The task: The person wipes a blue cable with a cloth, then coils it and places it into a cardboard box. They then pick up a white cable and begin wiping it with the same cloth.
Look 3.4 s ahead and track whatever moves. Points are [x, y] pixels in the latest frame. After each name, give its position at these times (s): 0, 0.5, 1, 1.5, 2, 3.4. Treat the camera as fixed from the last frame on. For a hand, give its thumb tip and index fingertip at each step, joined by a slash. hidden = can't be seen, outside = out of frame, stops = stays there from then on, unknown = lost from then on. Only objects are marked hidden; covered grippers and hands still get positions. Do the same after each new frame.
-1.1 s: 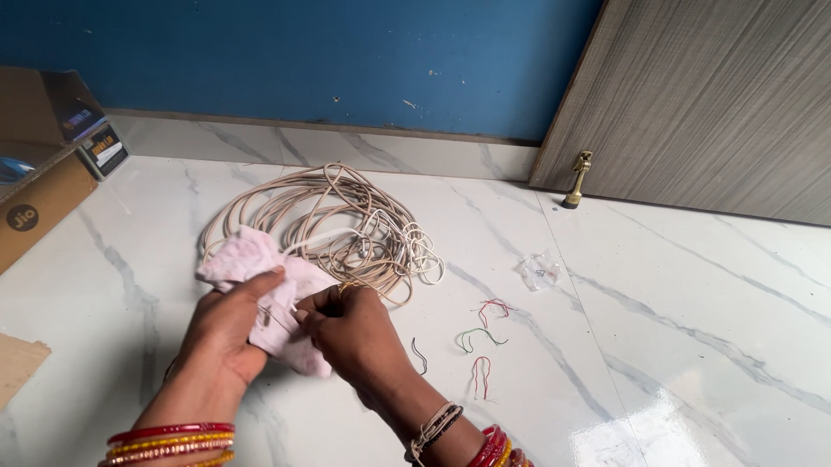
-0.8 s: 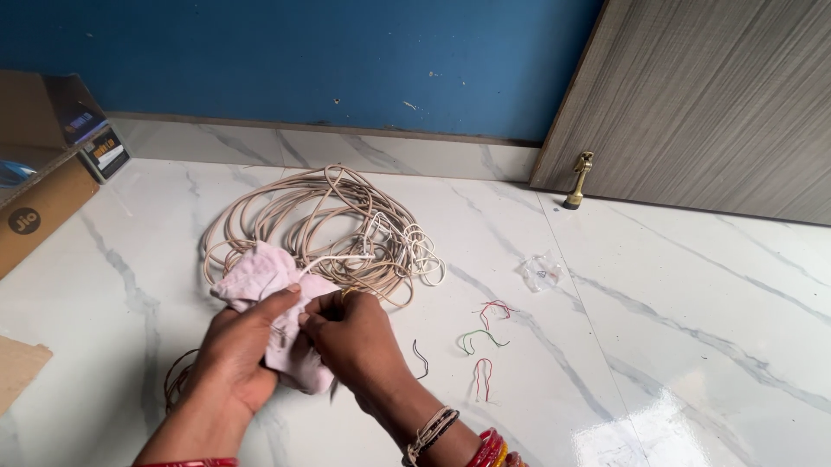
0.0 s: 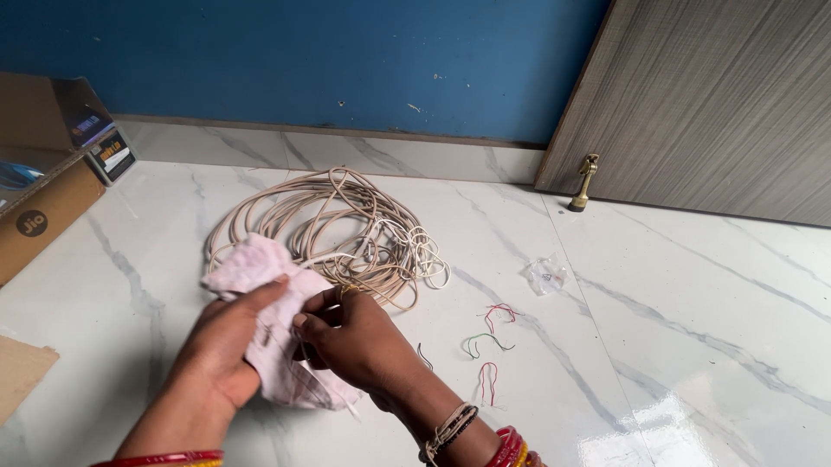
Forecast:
left hand: [281, 280]/[291, 273] [299, 293]/[304, 283] [294, 287]/[293, 273] [288, 295]/[288, 279] [277, 286]/[284, 281] [278, 282]/[278, 277]
right hand: [301, 319]/[309, 324] [313, 306]/[311, 321] [305, 317]/[302, 327] [296, 322]/[305, 336] [303, 332]/[299, 336] [301, 334]/[301, 335]

